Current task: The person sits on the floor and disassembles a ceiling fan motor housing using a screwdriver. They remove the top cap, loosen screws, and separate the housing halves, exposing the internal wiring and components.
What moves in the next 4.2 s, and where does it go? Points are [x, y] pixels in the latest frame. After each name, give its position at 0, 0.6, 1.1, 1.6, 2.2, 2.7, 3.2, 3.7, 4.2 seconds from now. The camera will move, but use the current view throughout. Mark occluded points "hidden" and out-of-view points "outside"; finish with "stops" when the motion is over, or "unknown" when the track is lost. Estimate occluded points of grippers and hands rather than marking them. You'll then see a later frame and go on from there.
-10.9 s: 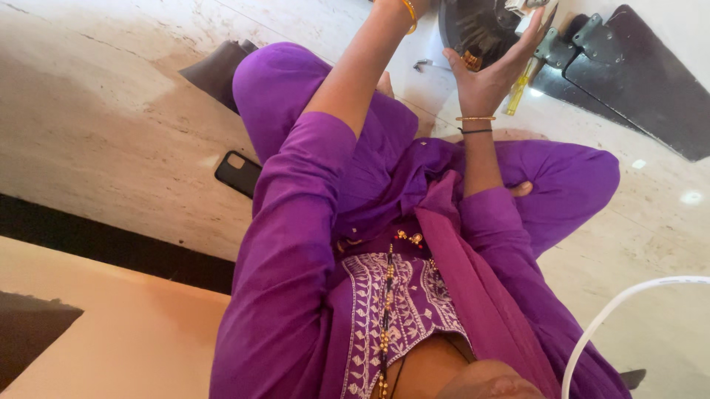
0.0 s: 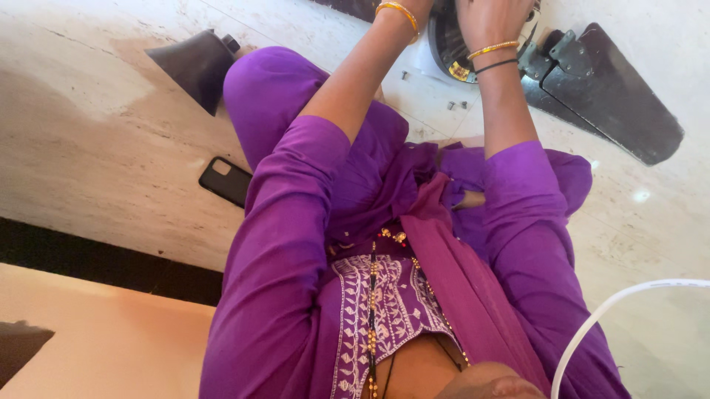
dark fan downrod: hidden outside outside outside outside [0, 87] outside outside outside

